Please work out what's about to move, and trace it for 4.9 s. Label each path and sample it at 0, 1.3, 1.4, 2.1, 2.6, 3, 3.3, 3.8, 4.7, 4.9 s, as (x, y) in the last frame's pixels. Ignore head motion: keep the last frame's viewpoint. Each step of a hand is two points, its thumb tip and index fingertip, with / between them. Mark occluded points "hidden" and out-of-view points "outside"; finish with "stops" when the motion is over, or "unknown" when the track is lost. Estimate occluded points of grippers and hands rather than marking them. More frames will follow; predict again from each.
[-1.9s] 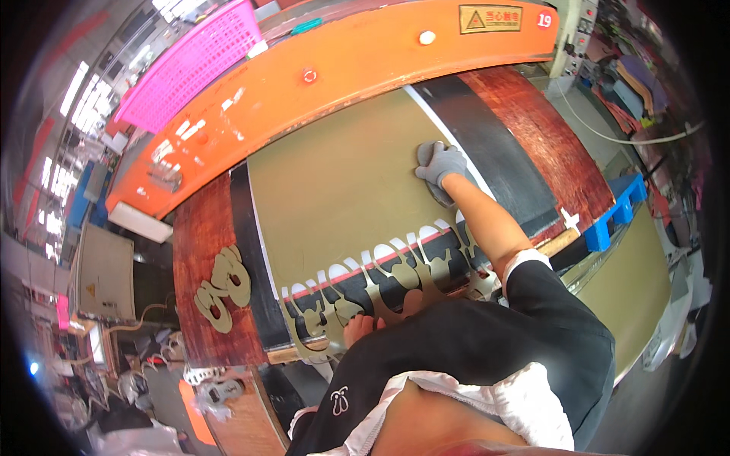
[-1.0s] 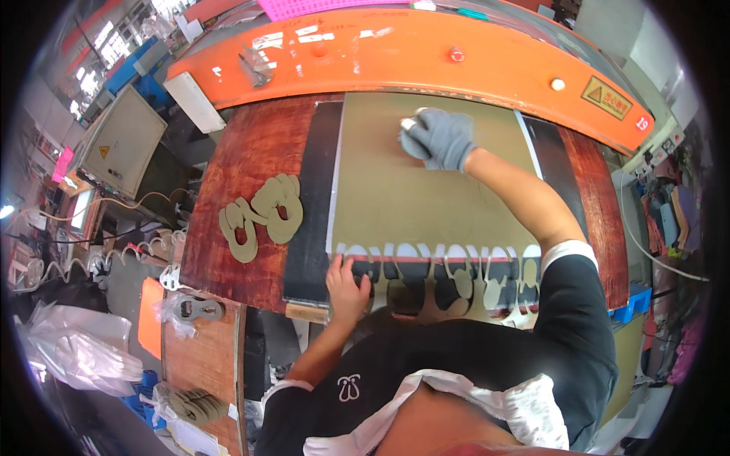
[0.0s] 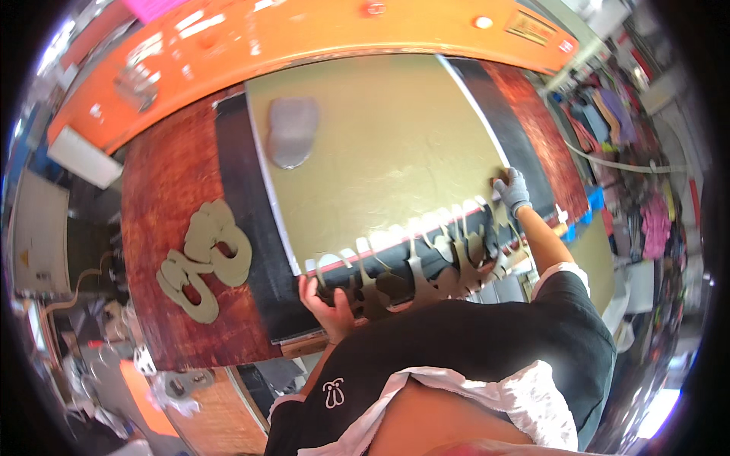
olive sheet with cut-out edge: (376, 165) (405, 187) (405, 182) (404, 183) (401, 198) (399, 196) (405, 186) (395, 179) (424, 176) (419, 165)
bunch of olive cut-out pieces: hidden hidden hidden (356, 291) (367, 186) (426, 166) (393, 237) (454, 149) (440, 198) (450, 177)
left hand: (337, 293)/(313, 279) (313, 323)/(305, 316) (305, 303)/(292, 294) (329, 284)/(337, 269) (329, 286)/(336, 277) (362, 268)/(351, 259) (382, 264)/(365, 256) (380, 268)/(365, 261) (419, 218)/(422, 226) (413, 231)/(414, 232)
right hand: (492, 181)/(501, 168) (528, 211)/(535, 201) (514, 203)/(519, 191) (369, 300)/(353, 272) (420, 155)/(404, 168) (439, 191)/(429, 191) (406, 280)/(395, 258) (491, 127)/(472, 112) (443, 248)/(433, 219) (470, 173)/(466, 177)

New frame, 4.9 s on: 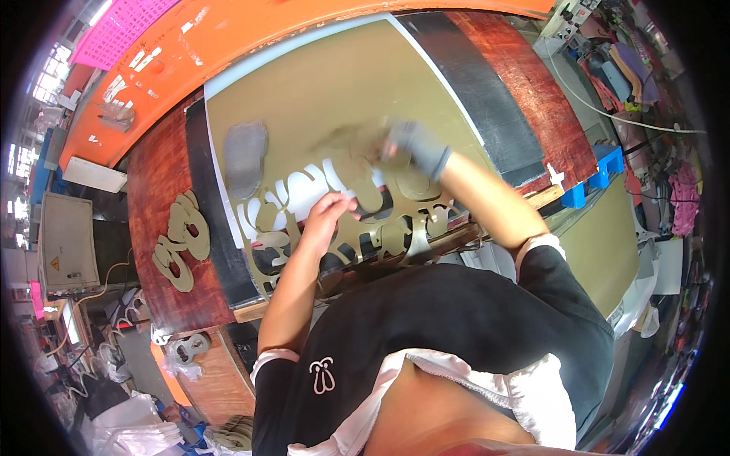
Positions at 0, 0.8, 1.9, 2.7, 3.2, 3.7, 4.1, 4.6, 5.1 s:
olive sheet with cut-out edge: (336, 135) (343, 130) (398, 98) (398, 98) (398, 98) (351, 116) (359, 125) (301, 126) (301, 126)
bunch of olive cut-out pieces: (363, 142) (400, 143) (555, 125) (480, 135) (497, 142) (610, 180) (611, 201) (345, 327) (174, 367)
left hand: (344, 202)/(348, 202) (376, 179)/(385, 189) (399, 127)/(387, 138) (395, 99)/(399, 105) (401, 106)/(394, 94) (402, 153)/(405, 127) (426, 186)/(435, 159) (356, 246)/(341, 216) (214, 336)/(229, 313)
right hand: (388, 134)/(386, 140) (403, 200)/(395, 174) (531, 140)/(539, 120) (421, 106)/(429, 104) (476, 103)/(475, 96) (590, 166)/(587, 160) (593, 178)/(589, 170) (376, 273)/(350, 235) (197, 317)/(200, 311)

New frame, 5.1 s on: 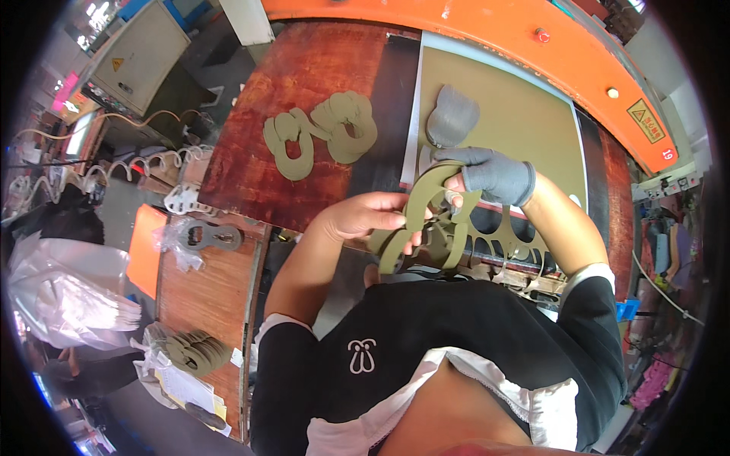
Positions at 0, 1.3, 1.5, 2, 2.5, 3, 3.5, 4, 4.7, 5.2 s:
olive sheet with cut-out edge: (513, 137) (513, 137) (513, 137) (513, 137) (513, 137) (513, 137) (504, 150) (497, 146) (507, 169) (516, 173)
bunch of olive cut-out pieces: (424, 214) (254, 98) (265, 129) (277, 133) (280, 127) (288, 120) (282, 125) stops
left hand: (406, 223)/(431, 213) (306, 206)/(296, 194) (311, 214)/(306, 205) (308, 199)/(300, 186) (315, 163)/(303, 153) (313, 163)/(300, 150) (300, 128)/(293, 114) (391, 174)/(387, 161) (396, 230)/(399, 242) (425, 181)/(413, 153)
right hand: (454, 187)/(436, 186) (297, 107)/(278, 99) (306, 158)/(283, 149) (309, 177)/(294, 161) (334, 111)/(332, 106) (375, 160)/(372, 150) (526, 235)/(529, 227) (577, 238)/(584, 233) (571, 284)/(568, 289) (552, 227)/(564, 214)

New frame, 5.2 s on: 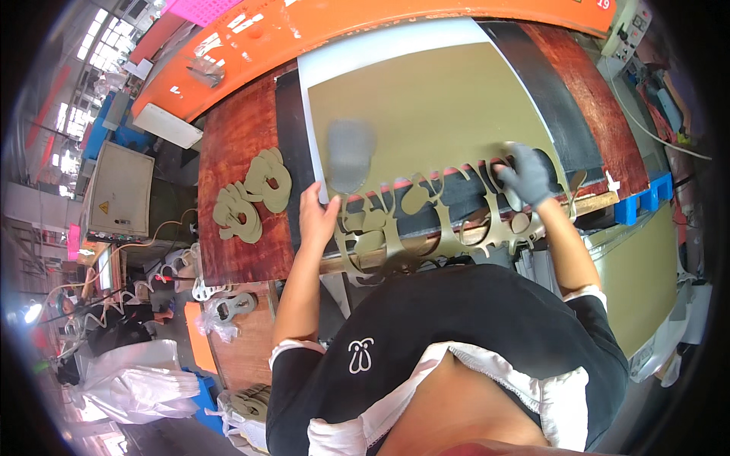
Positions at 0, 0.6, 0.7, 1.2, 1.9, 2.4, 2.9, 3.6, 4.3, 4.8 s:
grey sole-shaped cutting die: (349, 155) (340, 152) (339, 152) (338, 147) (338, 147) (338, 147) (339, 145) (341, 144) (331, 127) (331, 127)
olive sheet with cut-out edge: (433, 137) (415, 136) (415, 136) (415, 136) (434, 143) (428, 139) (385, 99) stops
red wooden sliding table with cutting mat: (422, 131) (422, 131) (422, 131) (422, 131) (422, 131) (422, 131) (422, 131) (422, 131) (405, 141) (406, 122)
left hand: (339, 201)/(318, 183) (333, 197)/(316, 165) (333, 198)/(315, 166) (333, 202)/(320, 181) (330, 187)/(334, 193) (325, 179)/(324, 186) (318, 117)/(319, 112) (308, 117)/(314, 113) (329, 227)/(325, 225) (291, 182)/(288, 193)
right hand: (501, 168)/(509, 146) (364, 191)/(365, 145) (365, 189)/(363, 145) (398, 157)/(405, 128) (541, 124)/(545, 129) (530, 109)/(534, 110) (362, 180)/(362, 141) (359, 179)/(358, 144) (501, 185)/(504, 180) (518, 81)/(517, 85)

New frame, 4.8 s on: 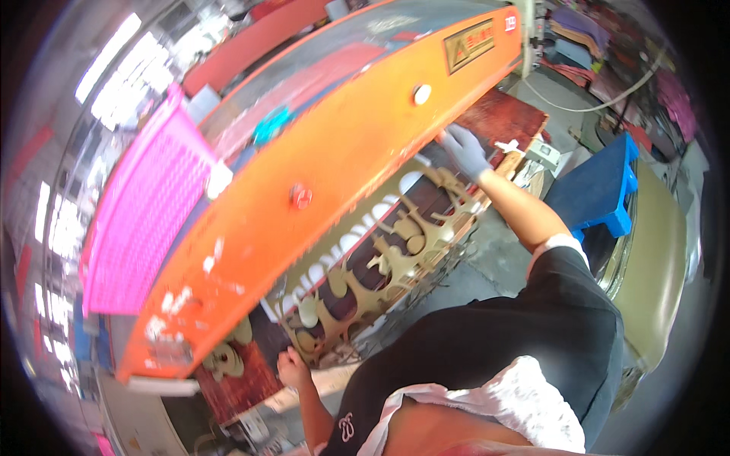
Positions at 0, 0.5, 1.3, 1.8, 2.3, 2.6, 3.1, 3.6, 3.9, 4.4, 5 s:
grey sole-shaped cutting die: (299, 283) (299, 283) (299, 283) (299, 283) (237, 286) (232, 281) (252, 265) stops
red wooden sliding table with cutting mat: (365, 239) (380, 200) (347, 231) (312, 227) (314, 264) stops
left hand: (289, 349)/(291, 359) (265, 303)/(265, 314) (264, 313)/(265, 322) (248, 320)/(248, 331) (232, 319)/(226, 315) (231, 329)/(225, 324) stops
right hand: (437, 139)/(439, 142) (433, 137)/(438, 142) (438, 156)/(444, 155) (289, 184)/(294, 165) (211, 288)/(216, 267) (209, 282)/(214, 278) (232, 273)/(234, 258) (233, 273)/(236, 258) (233, 273)/(234, 255) (236, 269)/(236, 247) (277, 261)/(275, 240)

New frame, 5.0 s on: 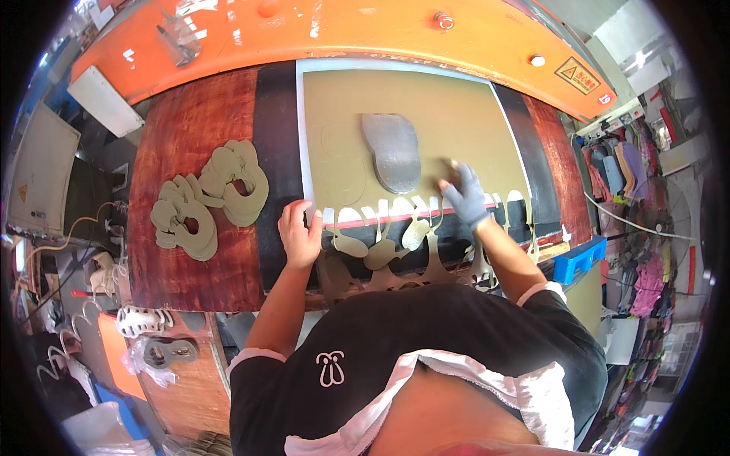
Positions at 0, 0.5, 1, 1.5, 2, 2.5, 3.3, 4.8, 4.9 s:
grey sole-shaped cutting die: (392, 150) (390, 149) (393, 152) (391, 150) (391, 150) hidden hidden (439, 208) (441, 204)
red wooden sliding table with cutting mat: (399, 177) (399, 177) (399, 177) (406, 186) (457, 238) (498, 266) (511, 303) (533, 326) (533, 326)
left hand: (317, 213)/(308, 204) (312, 216)/(304, 206) (310, 219)/(303, 210) (336, 296)/(330, 291) (399, 348)/(392, 356) (452, 342)/(443, 348) (451, 367)/(440, 369) (491, 349)/(487, 345) (492, 347)/(489, 344)
right hand: (440, 182)/(452, 160) (364, 138)/(378, 112) (362, 139)/(380, 113) (474, 249)/(479, 237) (514, 313)/(521, 307) (617, 282)/(613, 281) (568, 312)/(565, 309) (517, 329)/(532, 301) (518, 326)/(533, 298)

